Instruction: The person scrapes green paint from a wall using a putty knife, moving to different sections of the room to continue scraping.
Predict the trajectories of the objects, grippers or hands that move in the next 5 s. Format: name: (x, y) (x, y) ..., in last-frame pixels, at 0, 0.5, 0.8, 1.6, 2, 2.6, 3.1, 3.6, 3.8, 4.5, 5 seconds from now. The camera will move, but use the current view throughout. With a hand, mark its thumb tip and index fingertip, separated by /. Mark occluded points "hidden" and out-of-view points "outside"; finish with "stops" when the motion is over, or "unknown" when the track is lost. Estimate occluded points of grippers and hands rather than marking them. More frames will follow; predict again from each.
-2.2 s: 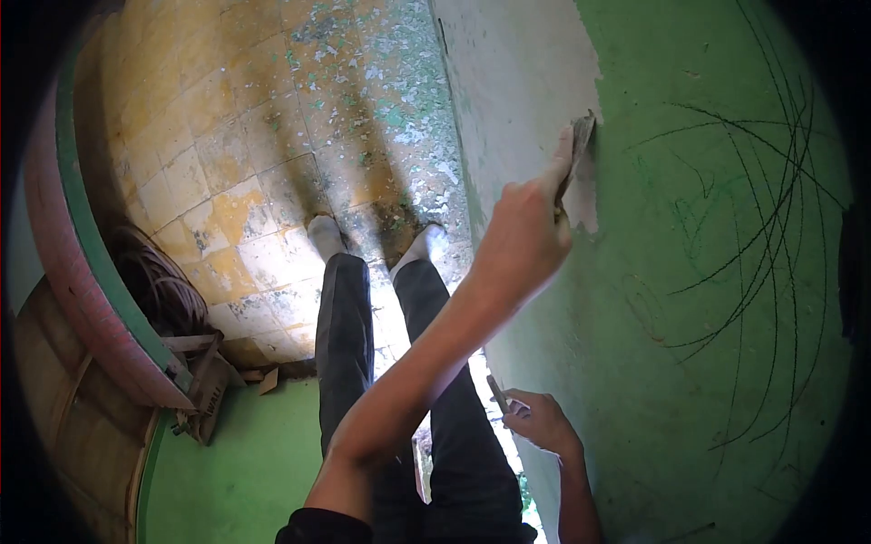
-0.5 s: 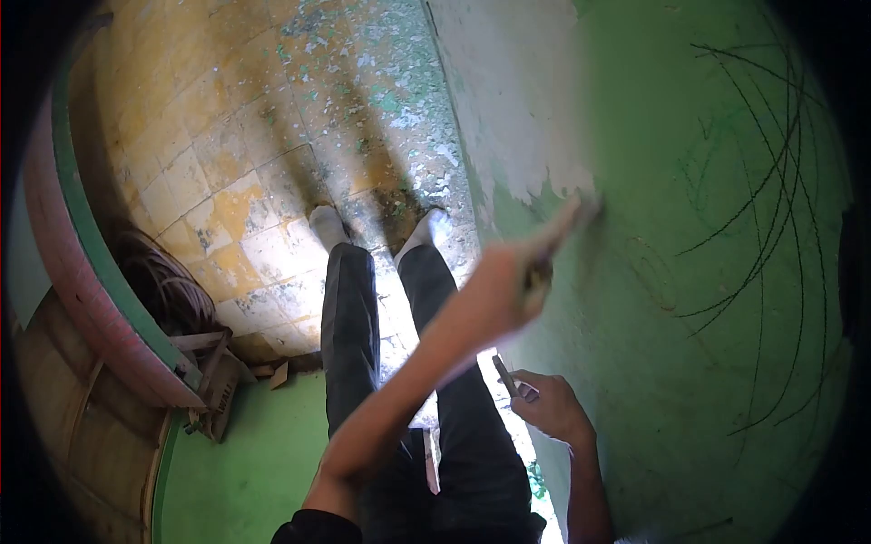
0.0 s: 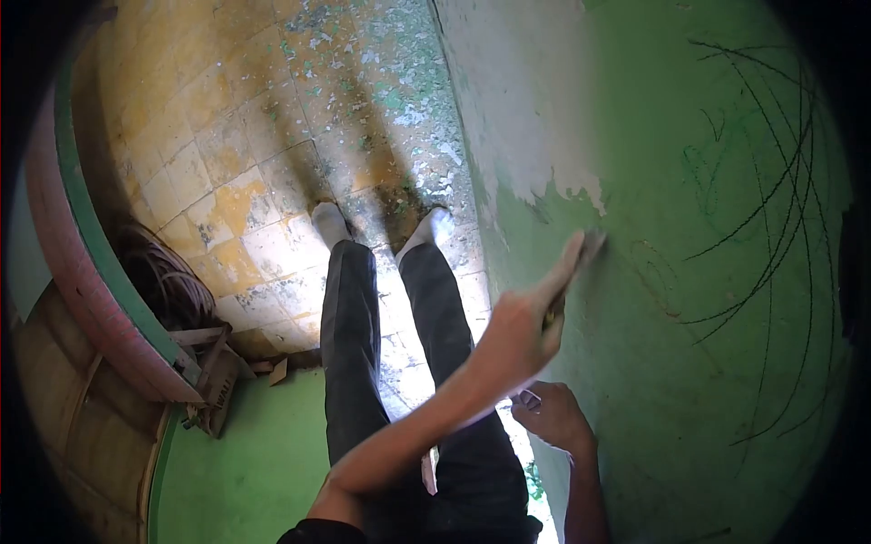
putty knife with black and yellow handle: (569, 282) (553, 163) (565, 187) (572, 210) (542, 108) (573, 161) (583, 168) (577, 135) (574, 117) hidden hidden
narrow gray metal scraper: (528, 400) (508, 381) (508, 383) (506, 387) (508, 384) (507, 384) (508, 388) (515, 385) (513, 391) (525, 417) hidden
left hand: (552, 314)/(574, 236) (537, 195)/(557, 105) (541, 225)/(569, 136) (554, 244)/(584, 161) (524, 164)/(547, 88) (542, 200)/(576, 106) (562, 204)/(594, 110) (552, 166)/(575, 78) (549, 166)/(569, 76) (258, 233)/(258, 211) (191, 392)/(199, 394)
right hand: (518, 410)/(514, 388) (515, 404)/(512, 381) (513, 403)/(510, 380) (512, 413)/(514, 386) (513, 409)/(514, 384) (512, 407)/(508, 386) (511, 415)/(516, 388) (517, 412)/(520, 388) (516, 416)/(516, 393) (517, 423)/(529, 411) (461, 431)/(478, 421)

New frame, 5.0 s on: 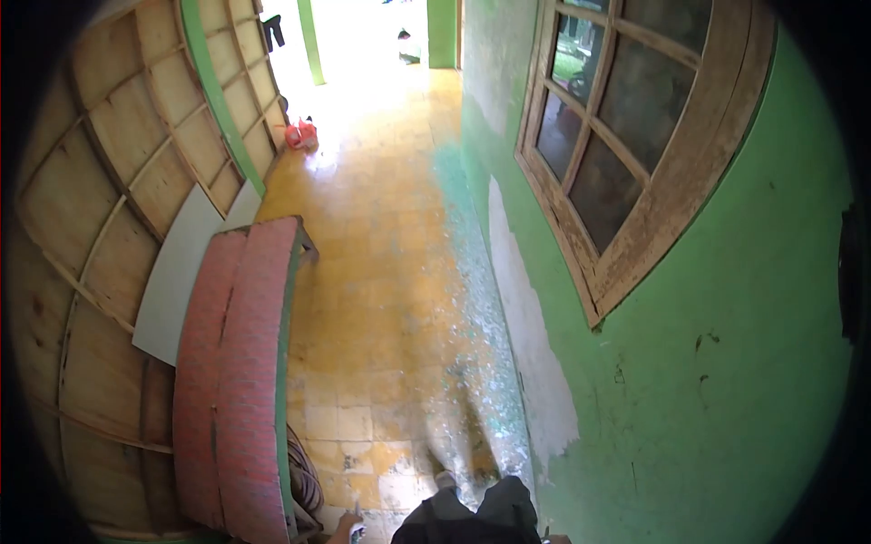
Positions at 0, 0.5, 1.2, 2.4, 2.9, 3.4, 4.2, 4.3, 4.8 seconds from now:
putty knife with black and yellow handle: hidden (363, 404) (352, 214) (486, 257) (501, 281) (514, 266) stops
narrow gray metal scraper: hidden hidden hidden (507, 197) (514, 220) stops
left hand: (367, 519)/(365, 525) (376, 398)/(378, 403) (354, 206)/(361, 204) (502, 192)/(502, 201) (508, 217)/(509, 226) stops
right hand: (543, 524)/(549, 527) (524, 462)/(533, 463) (364, 213)/(368, 212) (490, 252)/(506, 276) (506, 277)/(511, 292) (514, 262)/(521, 273) (504, 259)/(519, 270) stops

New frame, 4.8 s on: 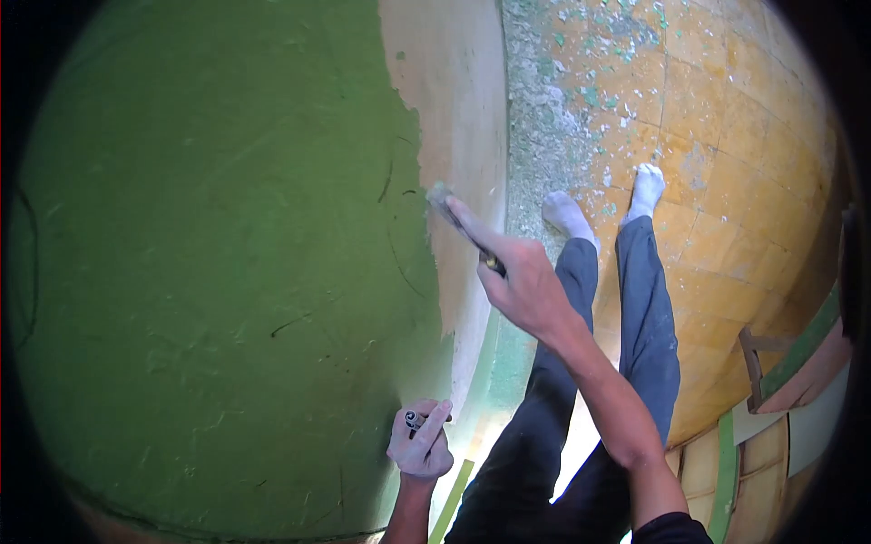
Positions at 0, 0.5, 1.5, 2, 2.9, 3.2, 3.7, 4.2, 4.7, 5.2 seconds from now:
putty knife with black and yellow handle: (475, 242) (470, 273) (463, 163) (476, 226) (470, 235) (465, 242) (463, 241) (476, 249) (462, 276) (459, 178)
right hand: (493, 274)/(458, 207) (484, 294)/(455, 226) (492, 203)/(443, 118) (497, 251)/(452, 171) (496, 264)/(443, 178) (484, 267)/(445, 179) (487, 269)/(441, 186) (496, 273)/(443, 192) (477, 287)/(442, 208) (492, 220)/(435, 130)

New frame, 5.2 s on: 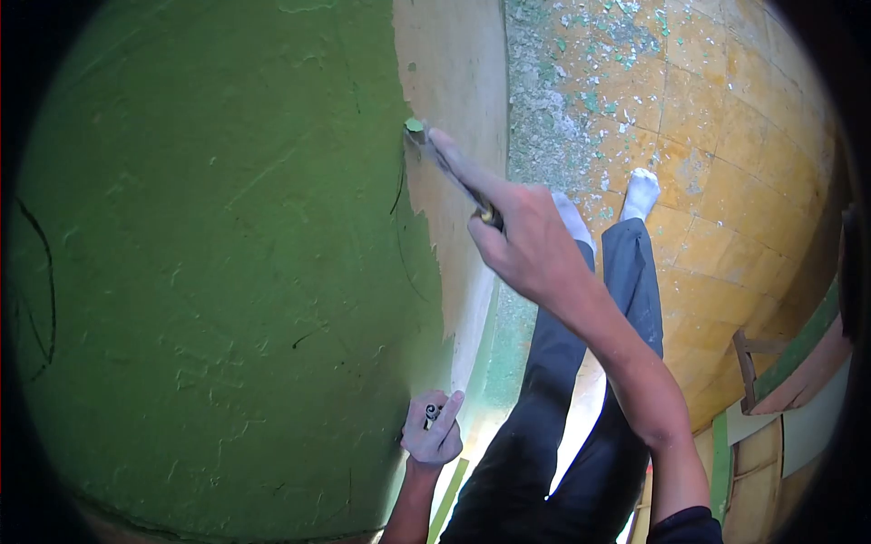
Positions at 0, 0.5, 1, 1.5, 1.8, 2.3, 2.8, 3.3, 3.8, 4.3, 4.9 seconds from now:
putty knife with black and yellow handle: (465, 190) (474, 200) (475, 247) (477, 211) (477, 218) (461, 248) (458, 104) (459, 142) (467, 32) (458, 188) (423, 88)
right hand: (496, 231)/(444, 143) (493, 215)/(441, 126) (489, 265)/(455, 188) (494, 254)/(465, 166) (497, 252)/(465, 168) (481, 263)/(455, 178) (480, 137)/(446, 45) (482, 173)/(438, 81) (488, 68)/outside (473, 230)/(437, 134) (448, 128)/(405, 12)

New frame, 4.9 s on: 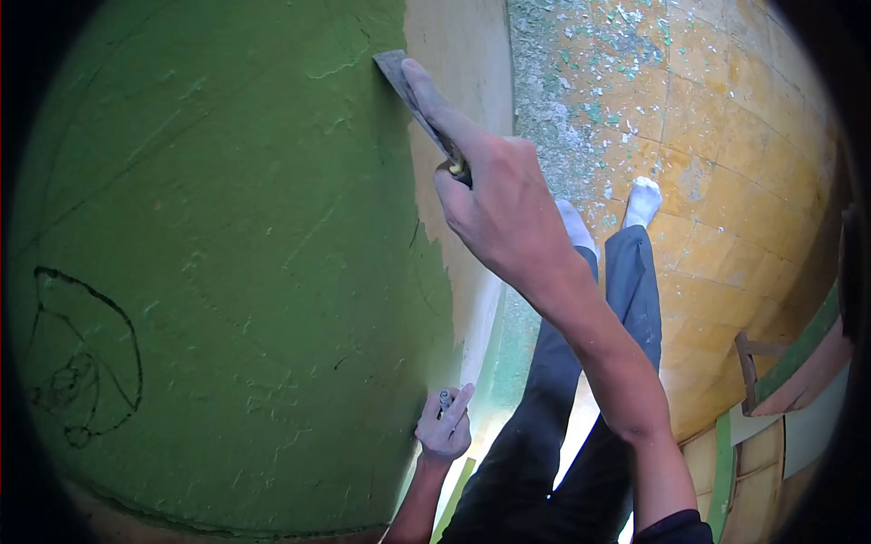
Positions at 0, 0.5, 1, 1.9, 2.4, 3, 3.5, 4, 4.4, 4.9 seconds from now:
putty knife with black and yellow handle: (438, 140) (466, 264) (461, 133) (458, 150) (466, 55) (461, 63) outside outside outside outside
narrow gray metal scraper: (445, 403) (442, 401) (445, 402) (443, 399) (432, 406) (459, 361) (414, 309) (425, 300) stops
left hand: (452, 407)/(467, 385) (450, 405)/(466, 384) (451, 407)/(468, 384) (456, 404)/(462, 384) (447, 415)/(456, 390) (475, 373)/(486, 334) (439, 324)/(448, 276) (442, 322)/(457, 268) (451, 322)/(466, 268) (437, 325)/(458, 271)
right hand: (459, 174)/(421, 67) (484, 260)/(446, 175) (492, 173)/(440, 80) (468, 154)/(406, 48) (500, 100)/outside (479, 87)/outside outside outside outside outside

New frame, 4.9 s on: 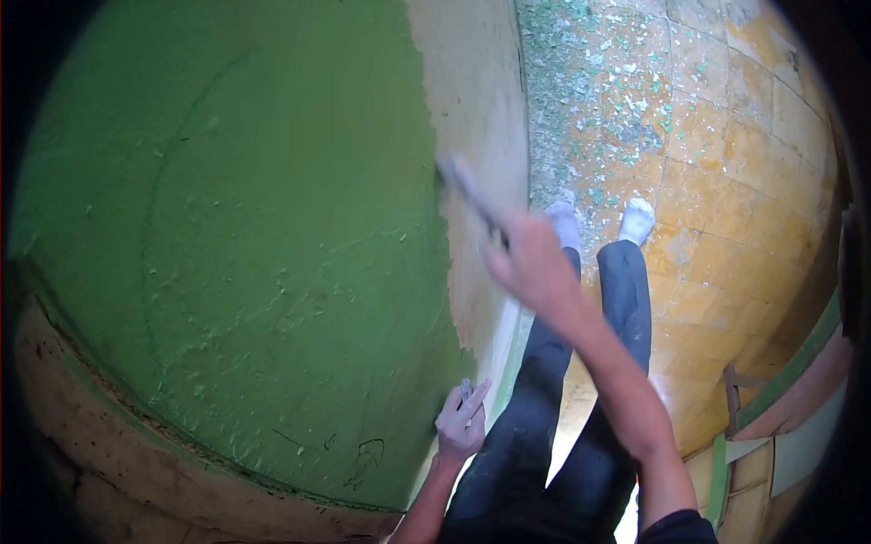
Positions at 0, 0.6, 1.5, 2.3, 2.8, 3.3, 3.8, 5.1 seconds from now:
putty knife with black and yellow handle: (485, 218) (480, 165) (485, 374) (480, 374) (478, 358) (475, 387) (476, 373) (474, 327)
narrow gray metal scraper: (465, 393) (465, 390) (454, 423) stops
left hand: (471, 402)/(483, 380) (473, 397)/(484, 376) (469, 439)/(428, 381) (472, 427)/(433, 378) (471, 427)/(430, 382) (466, 425)/(435, 385) (465, 421)/(432, 382) (469, 417)/(443, 382)
right hand: (501, 227)/(459, 150) (491, 199)/(468, 122) (475, 375)/(468, 336) (487, 382)/(468, 342) (486, 370)/(470, 324) (483, 392)/(465, 352) (484, 379)/(462, 341) (482, 339)/(465, 287)

